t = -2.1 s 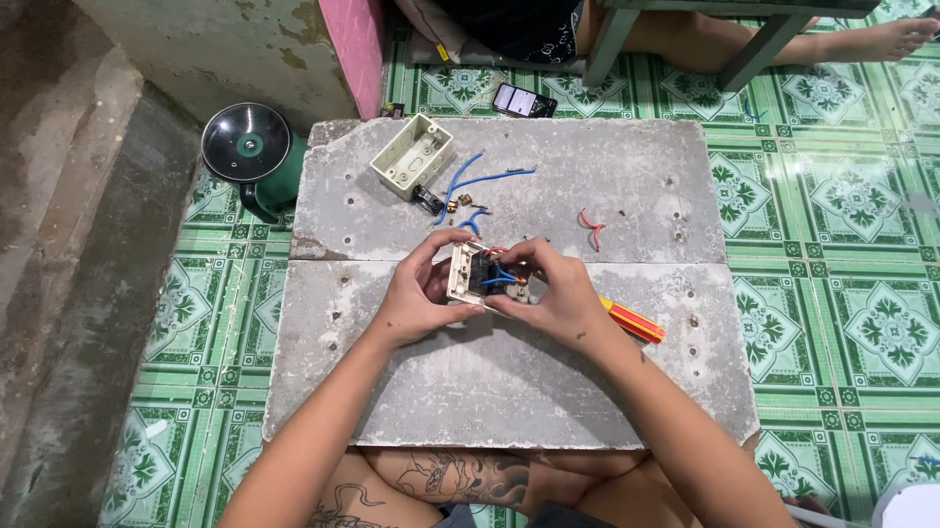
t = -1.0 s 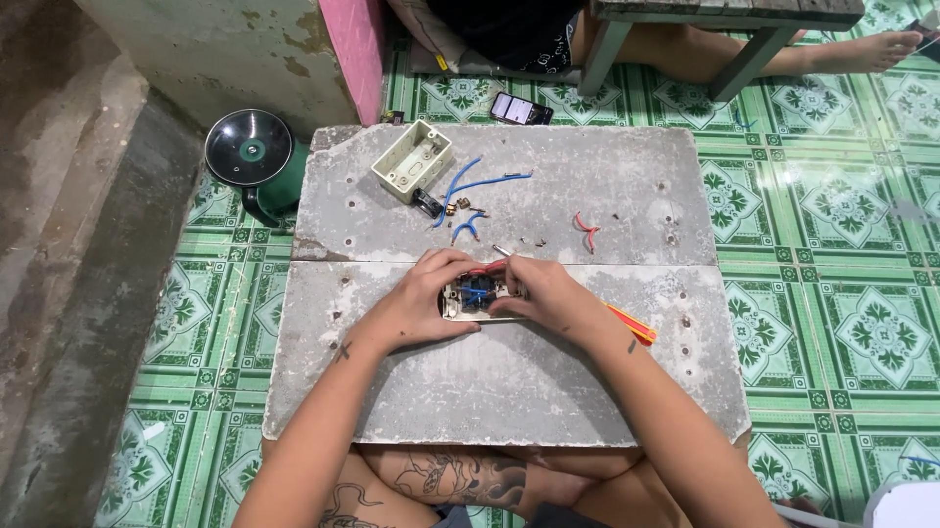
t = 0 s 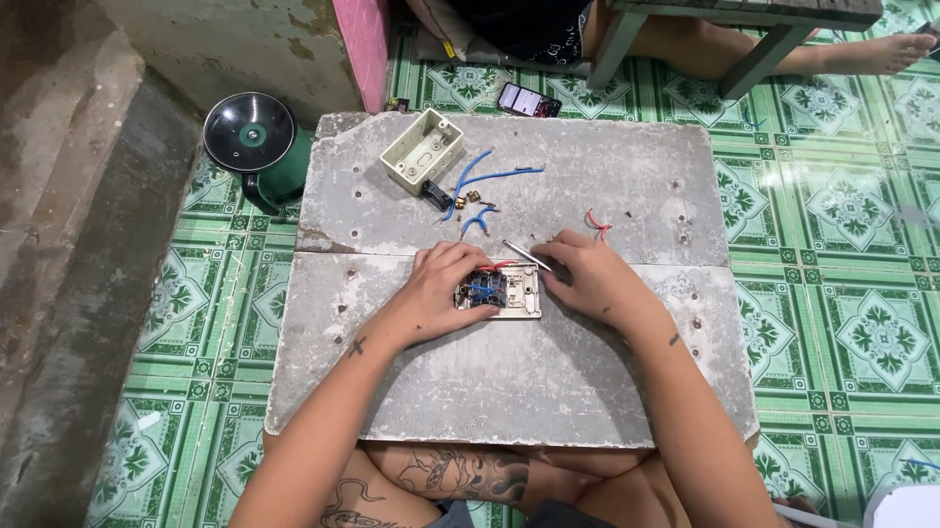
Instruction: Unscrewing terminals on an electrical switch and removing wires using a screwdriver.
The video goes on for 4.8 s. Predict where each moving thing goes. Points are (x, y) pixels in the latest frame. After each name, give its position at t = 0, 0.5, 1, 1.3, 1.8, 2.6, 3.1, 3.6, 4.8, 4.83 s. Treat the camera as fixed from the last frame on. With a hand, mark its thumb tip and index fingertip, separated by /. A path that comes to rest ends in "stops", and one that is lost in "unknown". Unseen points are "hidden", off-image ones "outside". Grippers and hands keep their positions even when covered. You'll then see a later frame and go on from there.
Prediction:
white switch plate with red and blue wires: (498, 292) (496, 292) (497, 292) (498, 292) (498, 297) (501, 293) (492, 293) (426, 209) (505, 293) (505, 293)
screwdriver with red and yellow handle: (545, 265) (545, 265) (545, 265) (545, 265) (545, 265) (545, 265) (585, 240) (572, 281) (603, 319) (603, 319)
small black switch module: (499, 290) (498, 290) (497, 291) (499, 292) (501, 294) (504, 292) (491, 290) (424, 211) (505, 293) (505, 293)
left hand: (495, 315)/(493, 269) (491, 316)/(492, 273) (490, 316)/(491, 273) (491, 317)/(492, 273) (452, 269)/(472, 237) (502, 333)/(507, 264) (483, 325)/(499, 270) (438, 249)/(432, 186) (493, 323)/(511, 274) (493, 324)/(511, 274)
right hand: (548, 279)/(538, 256) (559, 275)/(550, 255) (560, 243)/(552, 234) (561, 239)/(557, 235) (565, 244)/(554, 236) (563, 255)/(568, 248) (569, 275)/(577, 265) (550, 308)/(565, 302) (678, 208)/(670, 209) (678, 208)/(669, 208)

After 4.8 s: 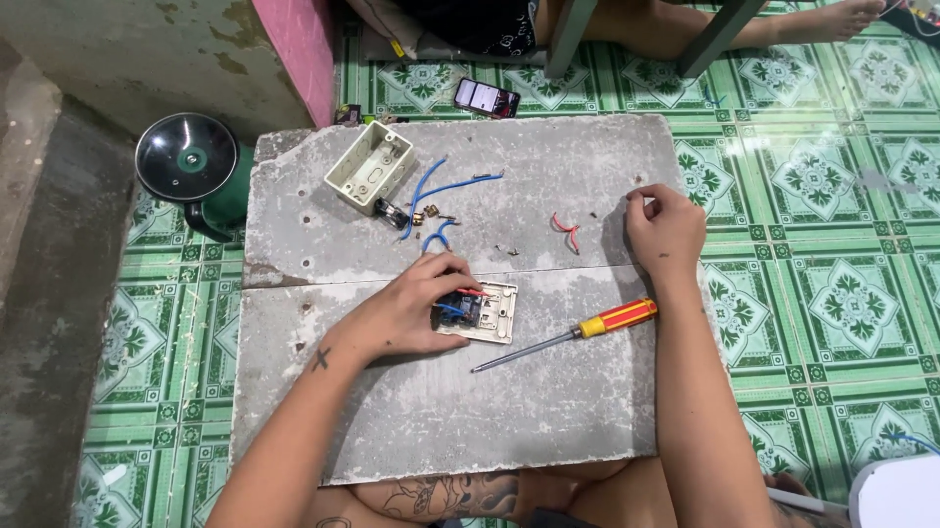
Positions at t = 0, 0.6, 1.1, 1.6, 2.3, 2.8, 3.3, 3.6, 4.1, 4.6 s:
small black switch module: (472, 309) (470, 307) (463, 297) (464, 295) (464, 298) (460, 290) (462, 307) (462, 307) (463, 308) (471, 308)
left hand: (460, 346)/(474, 291) (465, 334)/(471, 288) (455, 318)/(466, 275) (456, 314)/(467, 272) (456, 321)/(471, 278) (451, 312)/(465, 270) (456, 327)/(469, 283) (458, 330)/(469, 286) (462, 334)/(464, 287) (454, 340)/(461, 277)
right hand: (641, 201)/(632, 202) (631, 200)/(622, 198) (626, 199)/(618, 198) (627, 201)/(616, 198) (616, 205)/(609, 202) (615, 210)/(608, 206) (611, 211)/(604, 207) (612, 211)/(605, 206) (611, 210)/(603, 205) (551, 249)/(546, 243)

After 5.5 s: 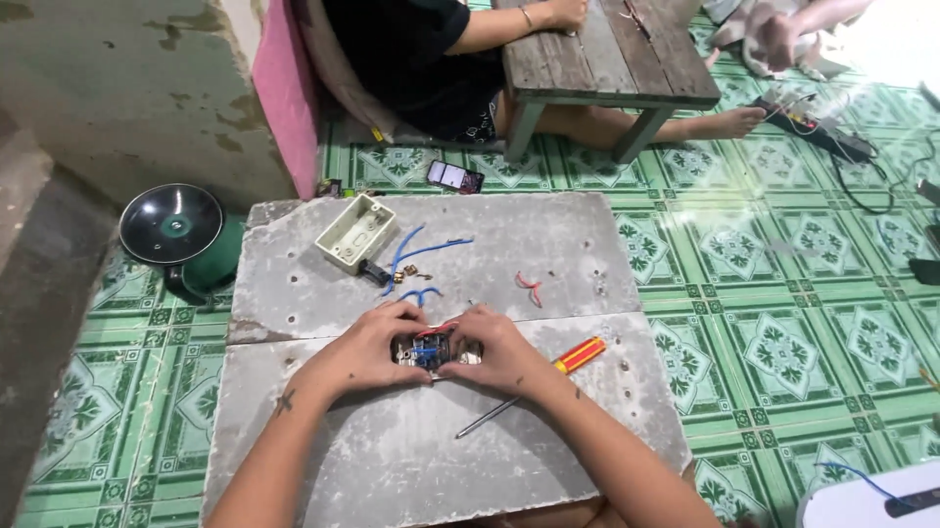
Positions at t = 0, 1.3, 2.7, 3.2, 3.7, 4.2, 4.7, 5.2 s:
small black switch module: (442, 349) (446, 343) (462, 324) (478, 316) (445, 322) (442, 321) stops
left hand: (431, 385)/(430, 339) (433, 383)/(429, 336) (430, 369)/(432, 313) (458, 347)/(452, 294) (449, 331)/(444, 301) (446, 330)/(440, 291) (446, 329)/(442, 295) (443, 327)/(439, 307)
right hand: (441, 373)/(459, 354) (454, 362)/(477, 356) (469, 345)/(477, 322) (498, 312)/(478, 298) (475, 335)/(474, 323) (456, 348)/(471, 342) (459, 346)/(466, 337) (477, 316)/(485, 294)

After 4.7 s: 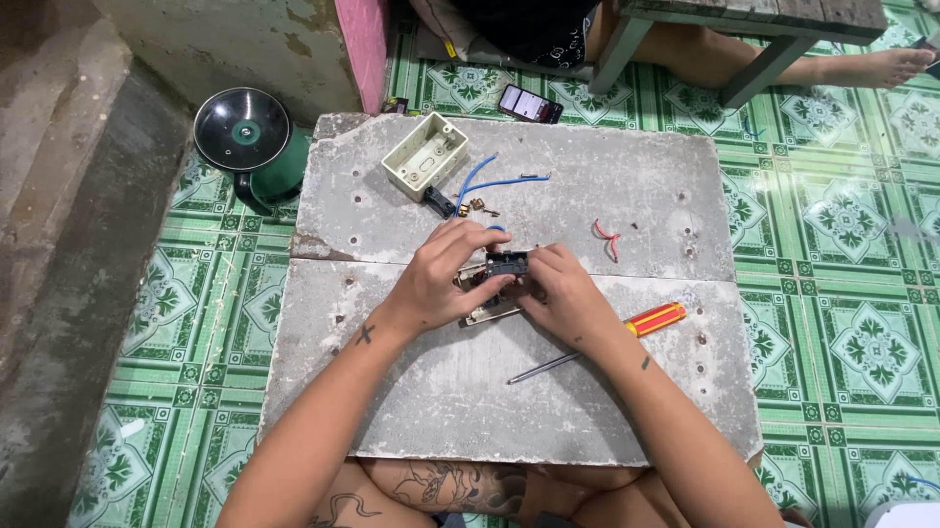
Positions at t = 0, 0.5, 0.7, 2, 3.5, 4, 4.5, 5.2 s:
white switch plate with red and blue wires: (495, 292) (503, 291) (503, 291) (503, 291) (498, 282) (495, 289) (494, 300) (518, 290)
small black switch module: (507, 264) (501, 262) (502, 263) (505, 264) hidden hidden hidden (523, 243)
left hand: (510, 275)/(511, 238) (507, 273)/(507, 250) (507, 271)/(507, 249) (504, 272)/(515, 241) (508, 336)/(521, 315) unknown
right hand: (517, 294)/(526, 286) (542, 265)/(554, 242) (545, 270)/(552, 249) (540, 262)/(543, 250) (514, 286)/(518, 271) (505, 292)/(505, 280) (503, 290)/(501, 275) (544, 263)/(552, 241)

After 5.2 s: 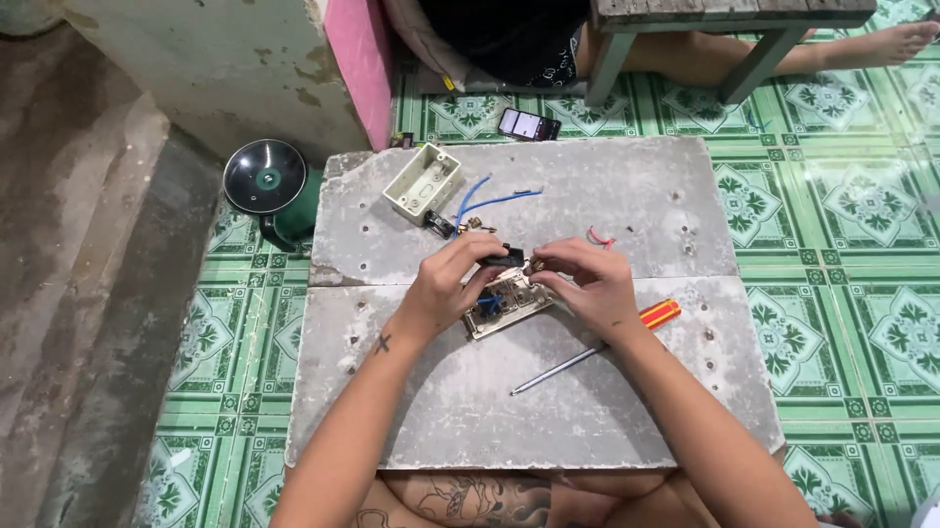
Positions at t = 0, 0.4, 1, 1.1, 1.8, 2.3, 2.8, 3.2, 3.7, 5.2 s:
small black switch module: (502, 258) (509, 266) (508, 272) (508, 273) (510, 275) (532, 257) (522, 287) (512, 286) stops
left hand: (503, 262)/(507, 248) (501, 270)/(505, 250) (502, 275)/(503, 259) (505, 276)/(503, 260) (510, 274)/(504, 256) (503, 305)/(479, 209) (481, 334)/(478, 268) (488, 327)/(486, 260) (485, 323)/(483, 261) (487, 326)/(490, 256)
right hand: (530, 274)/(534, 253) (535, 266)/(538, 253) (526, 270)/(528, 268) (527, 270)/(527, 269) (524, 287)/(521, 269) (536, 280)/(543, 234) (529, 310)/(519, 265) (520, 310)/(515, 274) (513, 306)/(506, 279) (515, 316)/(532, 287)

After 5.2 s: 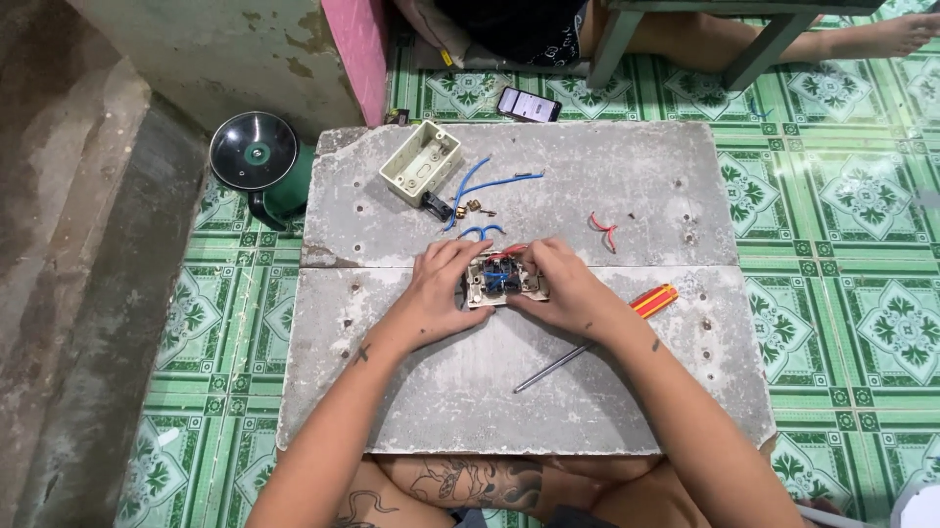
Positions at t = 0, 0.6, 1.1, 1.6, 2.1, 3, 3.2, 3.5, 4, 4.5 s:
white switch plate with red and blue wires: (505, 279) (517, 283) stops
small black switch module: (513, 276) (517, 282) (520, 291) stops
left hand: (487, 313)/(492, 242) (515, 313)/(516, 262) (511, 314)/(517, 274) stops
right hand: (516, 303)/(535, 274) (559, 248)/(555, 238) (544, 250)/(540, 242) (539, 252)/(532, 250) (534, 261)/(535, 258) (540, 267)/(533, 267) (542, 272)/(534, 268) (536, 280)/(531, 271) (537, 280)/(526, 267) (620, 300)/(629, 285)

